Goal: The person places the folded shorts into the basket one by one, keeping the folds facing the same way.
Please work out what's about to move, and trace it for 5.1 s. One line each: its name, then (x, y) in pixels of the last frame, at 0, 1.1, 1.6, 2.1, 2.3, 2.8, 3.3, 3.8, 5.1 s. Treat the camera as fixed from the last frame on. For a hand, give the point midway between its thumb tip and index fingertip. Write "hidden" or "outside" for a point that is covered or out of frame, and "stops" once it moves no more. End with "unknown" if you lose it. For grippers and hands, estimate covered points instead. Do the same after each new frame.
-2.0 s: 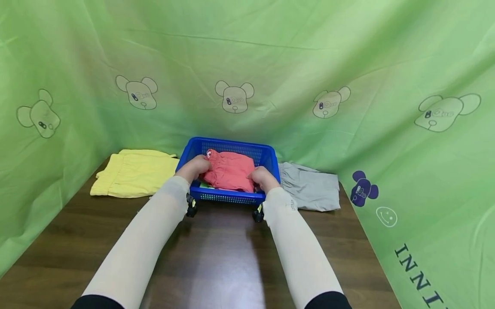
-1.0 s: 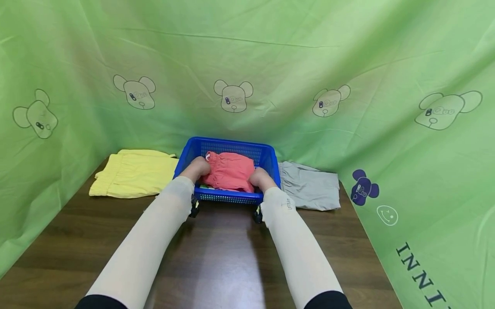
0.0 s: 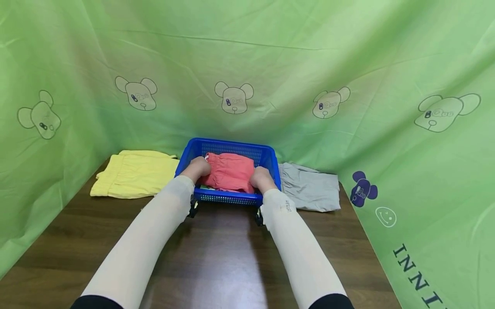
left hand: (210, 169) (210, 170) (215, 166) (220, 172) (221, 173) (232, 184) (247, 198) (272, 217) (306, 218)
right hand: (259, 184) (258, 177) (256, 178) (256, 180) (256, 181) (263, 186) (279, 191) (297, 193) (328, 197)

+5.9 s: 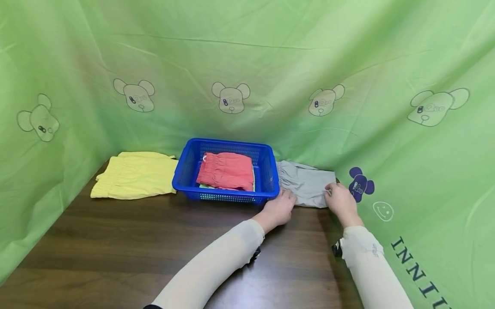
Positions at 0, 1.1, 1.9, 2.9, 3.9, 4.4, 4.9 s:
folded gray shorts: (306, 184) (305, 184) (306, 187) (308, 195) (308, 204) (307, 210) (306, 216)
left hand: (298, 206) (295, 205) (296, 209) (294, 214) (294, 229) (295, 237) (295, 245)
right hand: (334, 191) (328, 193) (328, 197) (333, 201) (337, 212) (338, 216) (337, 221)

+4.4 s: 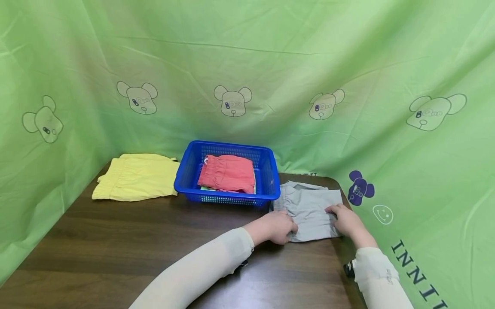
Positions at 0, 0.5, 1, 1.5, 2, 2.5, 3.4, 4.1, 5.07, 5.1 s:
folded gray shorts: (308, 212) (307, 218) (306, 224) (305, 229) (299, 234) (291, 237) (270, 240) (252, 242) (233, 241) (233, 241)
left hand: (296, 239) (296, 247) (294, 255) (290, 260) (282, 265) (271, 269) (245, 271) (223, 272) (201, 272) (201, 272)
right hand: (338, 219) (337, 224) (336, 230) (334, 237) (329, 243) (321, 246) (301, 249) (282, 251) (263, 251) (262, 251)

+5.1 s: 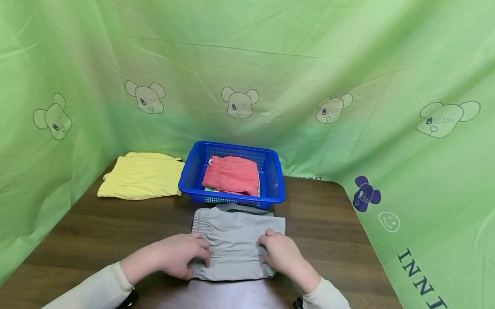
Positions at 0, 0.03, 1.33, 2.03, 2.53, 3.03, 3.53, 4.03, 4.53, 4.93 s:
left hand: (204, 274) (203, 274) (205, 242) (193, 226) (196, 228) (202, 232) (203, 232) (203, 234) (206, 234) (207, 227)
right hand: (266, 255) (265, 255) (262, 249) (279, 230) (286, 234) (283, 241) (280, 243) (277, 241) (274, 235) (271, 235)

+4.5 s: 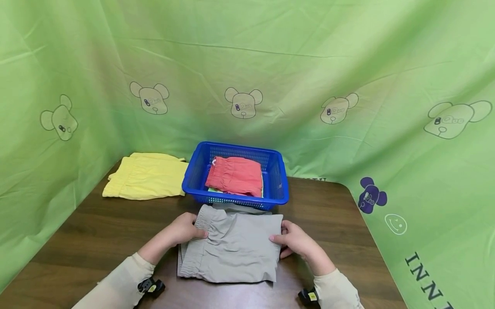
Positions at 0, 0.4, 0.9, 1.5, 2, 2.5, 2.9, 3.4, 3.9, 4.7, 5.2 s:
folded gray shorts: (233, 244) (231, 241) (230, 241) (229, 241) (230, 240) (230, 240) (228, 240) (228, 239) (227, 233) (228, 220) (227, 212)
left hand: (209, 235) (210, 227) (209, 224) (208, 223) (211, 220) (209, 221) (207, 223) (206, 222) (203, 217) (200, 205) (198, 196)
right hand: (277, 237) (274, 236) (271, 237) (268, 238) (268, 235) (267, 232) (267, 231) (268, 228) (270, 220) (273, 206) (275, 196)

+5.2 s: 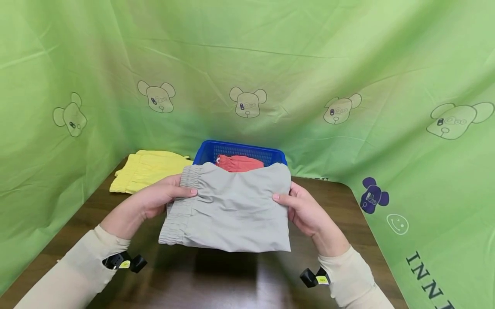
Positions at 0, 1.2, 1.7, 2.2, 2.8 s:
folded gray shorts: (230, 208) (231, 172) (234, 159) (231, 146) hidden
left hand: (203, 192) (204, 156) (207, 145) (204, 133) unknown
right hand: (277, 194) (280, 160) (278, 149) (272, 136) unknown

